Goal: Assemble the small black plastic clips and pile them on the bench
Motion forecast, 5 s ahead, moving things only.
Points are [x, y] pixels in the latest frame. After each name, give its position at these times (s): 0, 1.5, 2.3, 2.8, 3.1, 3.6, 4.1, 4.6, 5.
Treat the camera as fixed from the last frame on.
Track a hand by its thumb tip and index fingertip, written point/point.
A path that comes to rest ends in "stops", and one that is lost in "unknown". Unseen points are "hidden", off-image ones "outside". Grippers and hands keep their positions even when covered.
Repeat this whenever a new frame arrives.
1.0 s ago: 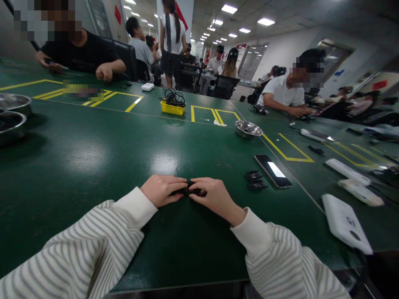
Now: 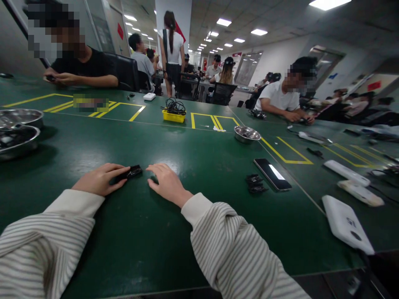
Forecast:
small black plastic clip: [129, 174] [115, 166] stops
small black plastic clip: [253, 179] [193, 186] [189, 193] [192, 203] [192, 202] [193, 202] [189, 199] stops
left hand: [126, 179]/[129, 169] [187, 190]/[187, 179] [182, 193]/[182, 186] [185, 208]/[188, 198] [186, 209]/[193, 197] [186, 207]/[194, 195] [186, 205]/[194, 195] stops
right hand: [151, 179]/[147, 170] [196, 194]/[195, 184] [197, 187]/[196, 181] [201, 184]/[200, 183] [205, 186]/[204, 187] [211, 179]/[210, 180] [193, 198]/[192, 199] stops

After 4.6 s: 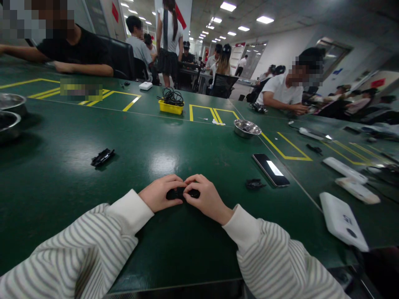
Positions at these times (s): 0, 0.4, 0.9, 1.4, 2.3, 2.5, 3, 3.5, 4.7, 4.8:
right hand: [186, 195]/[186, 196] [187, 194]/[185, 196] [206, 178]/[205, 176] [209, 188]/[208, 189] [188, 194]/[187, 195] [188, 193]/[187, 193] [201, 208]/[200, 206] [199, 192]/[198, 193] [189, 195]/[187, 190] [186, 193]/[184, 189]

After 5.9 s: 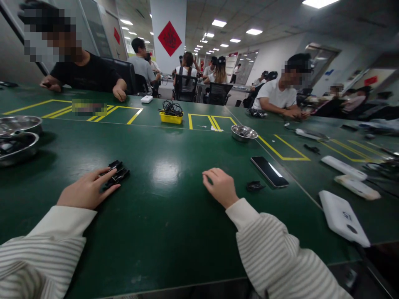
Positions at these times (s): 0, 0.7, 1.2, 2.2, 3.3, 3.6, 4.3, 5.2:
small black plastic clip: [254, 186] [216, 186] [188, 180] [191, 196] [186, 195] [187, 195] [187, 195] [192, 194]
left hand: [117, 181]/[116, 171] [194, 198]/[201, 185] [189, 186]/[187, 176] [187, 201]/[191, 188] [186, 200]/[191, 190] [186, 200]/[191, 188] [186, 200]/[191, 190] [187, 199]/[193, 192]
right hand: [207, 177]/[203, 176] [221, 177]/[215, 177] [197, 189]/[195, 177] [206, 186]/[204, 187] [190, 195]/[190, 197] [191, 196]/[189, 197] [191, 196]/[189, 197] [207, 183]/[206, 182]

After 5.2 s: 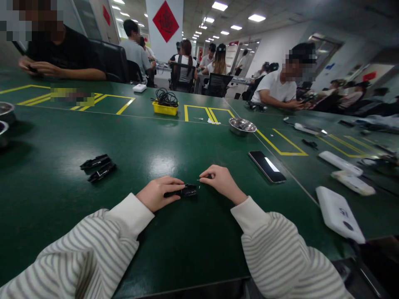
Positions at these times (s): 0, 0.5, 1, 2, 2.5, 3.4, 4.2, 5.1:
small black plastic clip: [184, 191] [185, 191] [183, 191] [184, 187] [184, 188] [184, 188] [185, 190] [171, 185]
right hand: [202, 179]/[201, 178] [204, 184]/[203, 185] [187, 191]/[185, 192] [200, 182]/[200, 184] [200, 192]/[199, 193] [190, 190]/[188, 192] [190, 195]/[188, 191] [175, 189]/[173, 186]

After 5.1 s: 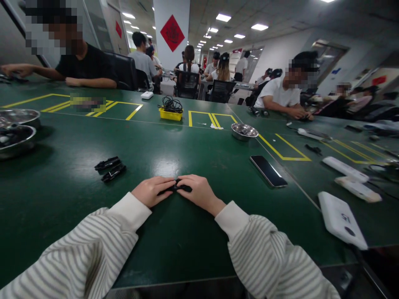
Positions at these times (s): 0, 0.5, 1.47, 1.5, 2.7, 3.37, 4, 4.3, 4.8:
small black plastic clip: [107, 164] [107, 164] [144, 160] [150, 160] [190, 172] [179, 171] [184, 191] stops
small black plastic clip: [175, 186] [119, 185] [108, 179] stops
left hand: [171, 191]/[177, 184] [116, 189]/[125, 179] [152, 170]/[148, 157] [157, 172]/[153, 158] [192, 175]/[193, 166] [181, 173]/[180, 165] [181, 198]/[189, 187] stops
right hand: [179, 190]/[177, 187] [126, 187]/[124, 179] [187, 182]/[183, 176] [189, 182]/[185, 176] [194, 184]/[192, 175] [197, 184]/[197, 180] [199, 186]/[198, 187] [190, 189]/[188, 190] [188, 192]/[187, 193]

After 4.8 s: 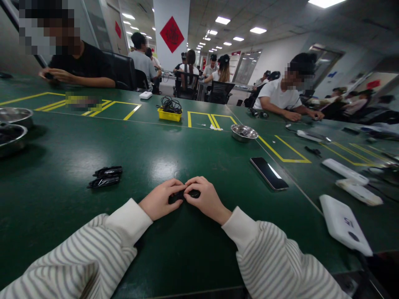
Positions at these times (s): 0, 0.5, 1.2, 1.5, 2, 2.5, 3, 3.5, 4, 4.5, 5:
right hand: [187, 196]/[185, 197] [187, 195]/[185, 197] [197, 178]/[197, 179] [210, 190]/[209, 191] [189, 194]/[188, 196] [189, 196]/[188, 197] [192, 190]/[190, 191] [196, 180]/[195, 182] [195, 193]/[194, 196] [192, 196]/[191, 199] [192, 200]/[189, 198]

